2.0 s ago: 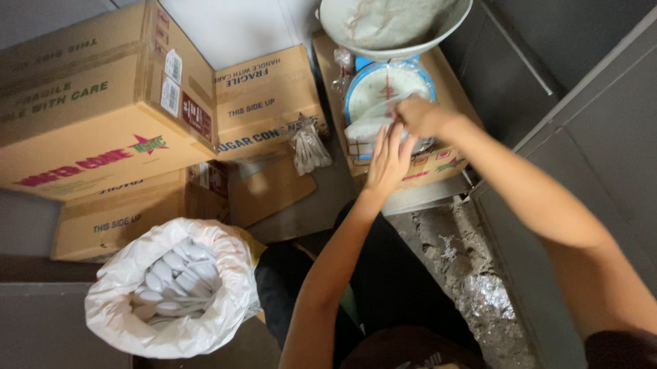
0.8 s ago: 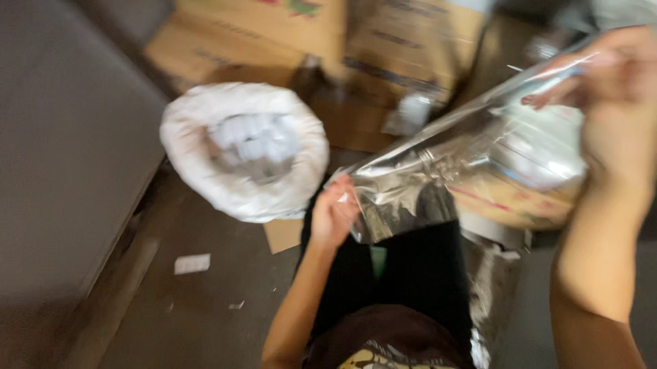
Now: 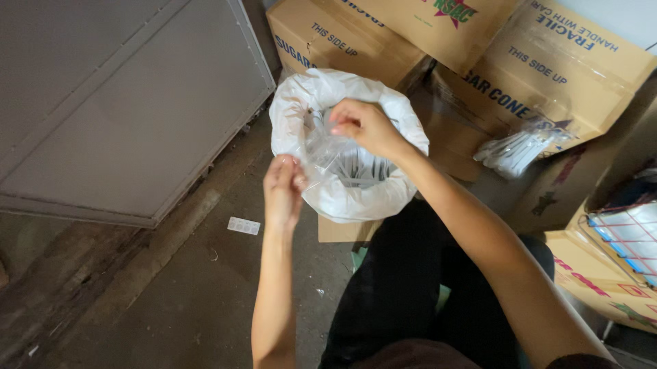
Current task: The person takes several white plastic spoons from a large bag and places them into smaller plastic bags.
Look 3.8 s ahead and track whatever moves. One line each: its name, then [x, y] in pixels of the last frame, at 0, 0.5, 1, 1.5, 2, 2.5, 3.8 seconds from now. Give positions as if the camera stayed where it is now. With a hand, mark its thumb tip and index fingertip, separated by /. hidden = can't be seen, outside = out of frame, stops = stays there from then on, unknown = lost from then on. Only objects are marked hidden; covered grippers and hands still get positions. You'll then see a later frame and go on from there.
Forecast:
small clear plastic bag: [324, 159] [239, 180] [298, 173] [309, 167] [312, 172] [341, 140] [368, 136]
bunch of white plastic spoons: hidden hidden hidden [360, 125] [384, 140] [410, 174] [394, 140]
left hand: [290, 158]/[296, 163] [216, 213]/[198, 203] [270, 189]/[271, 177] [282, 188]/[278, 167] [277, 182]/[280, 162] [352, 168]/[363, 124] [398, 190]/[430, 142]
right hand: [332, 133]/[334, 123] [348, 153]/[343, 155] [349, 165]/[351, 161] [348, 154]/[351, 153] [374, 151]/[378, 152] [406, 188]/[410, 193] [398, 128]/[389, 133]

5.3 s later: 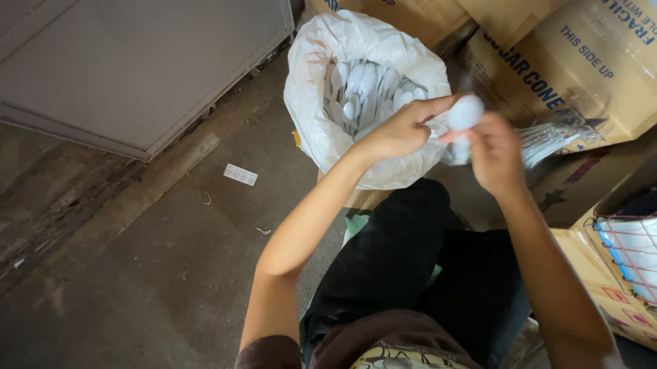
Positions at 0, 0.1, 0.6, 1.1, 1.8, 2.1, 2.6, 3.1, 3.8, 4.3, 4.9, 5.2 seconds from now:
small clear plastic bag: [436, 138] [441, 138] [402, 124] [387, 125] [426, 128] [429, 133] [437, 142] [396, 104] [380, 89] [310, 165] [319, 175] [318, 176]
bunch of white plastic spoons: hidden hidden hidden hidden hidden hidden hidden [393, 110] [384, 89] [326, 135] [331, 142] [330, 143]
left hand: [426, 131]/[470, 94] [422, 131]/[460, 91] [408, 131]/[446, 87] [422, 133]/[451, 98] [401, 130]/[404, 121] [430, 127]/[417, 136] [411, 128]/[427, 110] [379, 62]/[390, 58] [318, 90]/[333, 49] [268, 209]/[256, 182] [275, 211]/[267, 186] [273, 209]/[264, 184]
right hand: [463, 132]/[460, 125] [477, 124]/[473, 116] [404, 126]/[401, 124] [399, 122]/[400, 123] [469, 135]/[470, 132] [457, 139]/[458, 128] [491, 117]/[486, 131] [451, 122]/[433, 98] [476, 86]/[460, 80] [359, 104]/[361, 94] [343, 114]/[363, 89] [349, 110]/[353, 93]

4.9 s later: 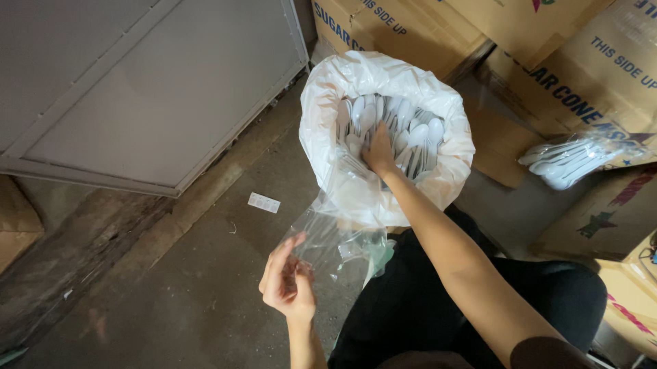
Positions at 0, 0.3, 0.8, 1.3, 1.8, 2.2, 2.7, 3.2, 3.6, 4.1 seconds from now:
small clear plastic bag: [341, 223] [340, 224] [347, 220] [347, 208] [389, 143] [391, 142] [413, 156] [423, 180] [410, 162] [417, 151]
bunch of white plastic spoons: [351, 190] [351, 190] [353, 191] [351, 190] hidden hidden hidden [396, 166] hidden hidden
bunch of white plastic spoons: hidden [381, 120] [404, 135] [436, 108] [474, 127] [507, 152] [493, 175] [456, 184] hidden hidden
left hand: [298, 261]/[289, 239] [296, 260]/[286, 237] [306, 259]/[296, 234] [322, 246]/[321, 221] [456, 184]/[434, 154] [413, 175]/[414, 169] [415, 183]/[436, 156] [485, 235]/[510, 178] [456, 186]/[458, 126] [409, 160]/[432, 123]
right hand: [363, 144]/[381, 118] [369, 140]/[371, 123] [392, 140]/[386, 137] [425, 102]/[420, 99] [451, 136]/[444, 126] [478, 154]/[487, 135] [511, 190]/[499, 164] [468, 195]/[463, 179] [468, 164]/[476, 169] [443, 158]/[446, 144]

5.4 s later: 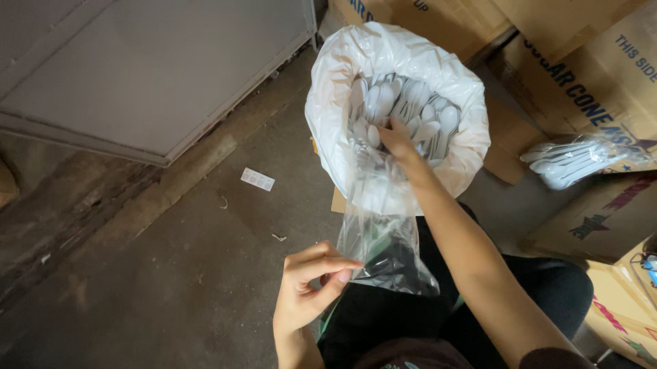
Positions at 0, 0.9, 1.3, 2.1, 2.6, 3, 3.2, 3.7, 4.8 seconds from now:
small clear plastic bag: [380, 223] [381, 218] [358, 188] [391, 114] [420, 108] [426, 112] [436, 111] [416, 112] [460, 152]
bunch of white plastic spoons: [388, 111] [409, 104] [424, 110] [475, 110] [458, 150] [465, 149] [461, 139] [455, 138] [494, 157]
left hand: [349, 272]/[357, 265] [350, 264]/[358, 255] [331, 212]/[311, 201] [422, 151]/[418, 137] [437, 109]/[440, 115] [439, 99]/[439, 104] [452, 112]/[446, 120] [433, 117]/[428, 105] [453, 193]/[472, 135]
right hand: [374, 125]/[376, 121] [393, 115]/[394, 109] [414, 115]/[413, 108] [477, 107]/[460, 92] [448, 154]/[433, 142] [461, 144]/[442, 138] [462, 135]/[448, 127] [445, 134]/[439, 123] [509, 205]/[499, 144]

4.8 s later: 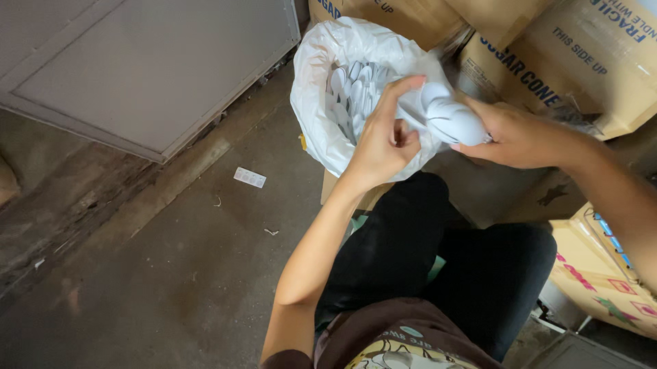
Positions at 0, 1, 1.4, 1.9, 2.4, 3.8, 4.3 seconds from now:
small clear plastic bag: [409, 100] [406, 122] [393, 97] [387, 110] [436, 106] [454, 117] [410, 112]
bunch of white plastic spoons: hidden hidden [390, 114] [384, 117] [418, 97] [443, 125] [407, 120]
bunch of white plastic spoons: [443, 113] [404, 128] [384, 124] [378, 127] [421, 124] [439, 132] [404, 128]
left hand: [408, 138]/[416, 83] [379, 132]/[378, 96] [360, 102]/[346, 70] [345, 140]/[349, 132] [380, 101]/[382, 93] [424, 127]/[427, 124] [378, 120]/[378, 105]
right hand: [460, 152]/[448, 102] [443, 138]/[452, 106] [436, 75]/[439, 75] [440, 77]/[452, 79] [487, 110]/[454, 98] [477, 111]/[489, 95] [434, 80]/[435, 67]

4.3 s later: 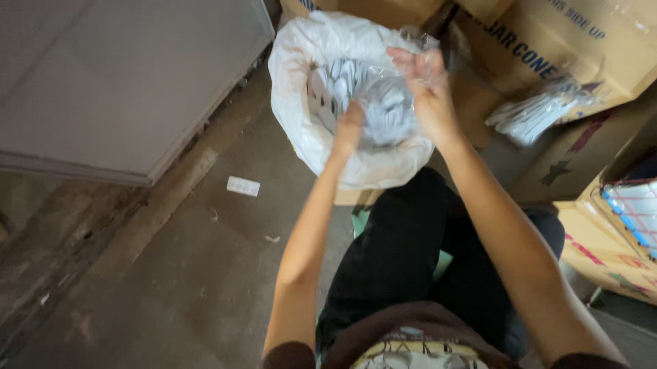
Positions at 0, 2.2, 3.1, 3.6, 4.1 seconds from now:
small clear plastic bag: [390, 105] outside outside outside outside
left hand: [360, 114]/[359, 98] outside [448, 172]/[456, 171] outside outside
right hand: [408, 70]/[408, 57] outside outside outside outside

